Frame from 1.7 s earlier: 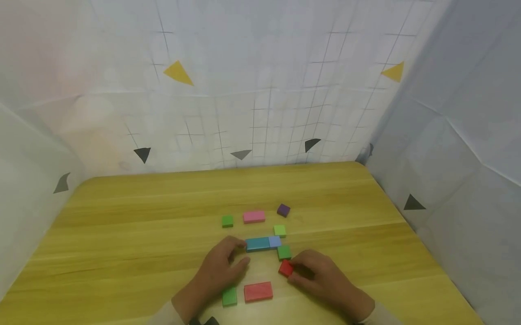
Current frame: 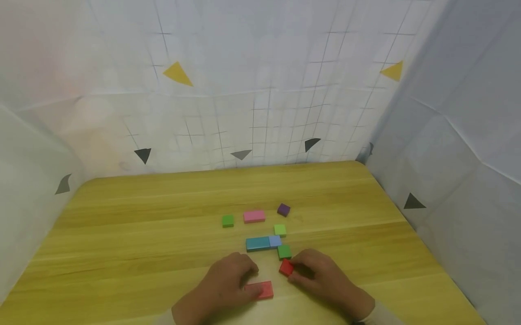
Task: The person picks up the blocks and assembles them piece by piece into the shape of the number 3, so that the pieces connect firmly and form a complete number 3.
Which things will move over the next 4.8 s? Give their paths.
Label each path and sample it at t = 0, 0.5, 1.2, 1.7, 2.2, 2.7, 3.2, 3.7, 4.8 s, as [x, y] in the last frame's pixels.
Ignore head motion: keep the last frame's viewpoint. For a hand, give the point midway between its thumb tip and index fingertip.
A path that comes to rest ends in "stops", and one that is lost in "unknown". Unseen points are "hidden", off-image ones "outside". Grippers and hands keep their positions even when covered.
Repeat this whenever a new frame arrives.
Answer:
long red rectangular block: [261, 291] [261, 291] [259, 288] [260, 289] [263, 288] [266, 286] [268, 284] [270, 283] [272, 281]
left hand: [265, 281] [266, 290] [263, 293] [264, 294] [269, 294] [271, 290] [274, 288] [275, 286] [277, 284]

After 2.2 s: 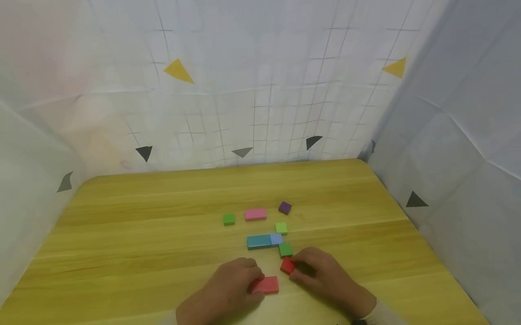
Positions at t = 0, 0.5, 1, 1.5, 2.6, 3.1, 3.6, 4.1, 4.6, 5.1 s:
long red rectangular block: [265, 285] [267, 284] [270, 282] stops
left hand: [271, 291] [273, 288] [275, 285] [276, 284] [278, 282] [278, 282] [277, 284] [268, 282] [260, 285] [249, 290]

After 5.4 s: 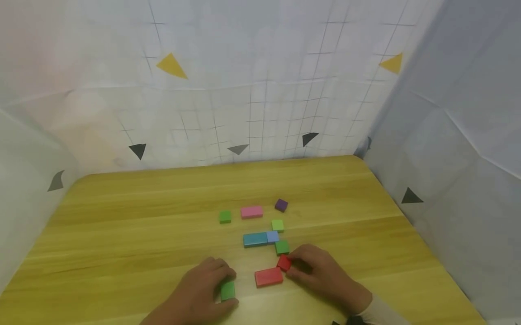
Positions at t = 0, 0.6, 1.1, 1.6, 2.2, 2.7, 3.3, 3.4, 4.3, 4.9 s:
green square block: [227, 290] [228, 289] [234, 284] [236, 282] [239, 279] [242, 277] [247, 276] stops
left hand: [243, 291] [241, 290] [247, 285] [249, 282] [252, 280] [253, 278] [258, 278] stops

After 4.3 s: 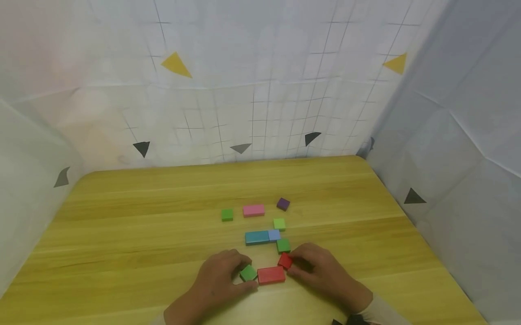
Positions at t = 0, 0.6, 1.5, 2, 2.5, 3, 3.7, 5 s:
left hand: [260, 274] [259, 271] [251, 248] [254, 237] [257, 236] stops
right hand: [293, 265] [293, 265] [293, 265] [294, 264] [294, 264] [295, 263] [301, 248] [297, 219]

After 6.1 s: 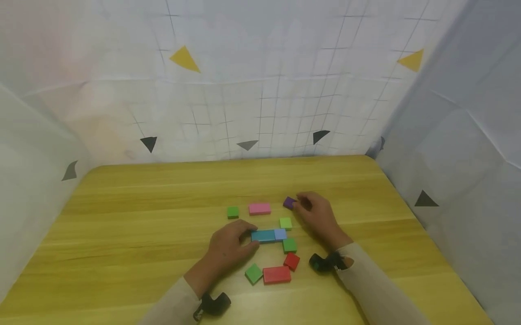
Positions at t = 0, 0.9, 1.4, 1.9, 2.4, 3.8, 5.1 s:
dark purple square block: [289, 203] [289, 203] [287, 207] [286, 207] [285, 208] [283, 210] [281, 210]
right hand: [300, 201] [297, 204] [294, 208] [294, 208] [293, 209] stops

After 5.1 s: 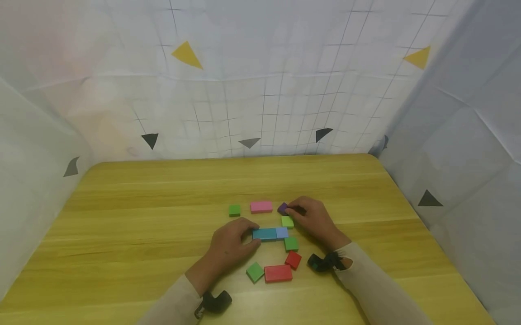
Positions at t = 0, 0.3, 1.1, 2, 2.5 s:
left hand: [266, 234] [266, 234] [265, 235] [262, 227] [258, 216]

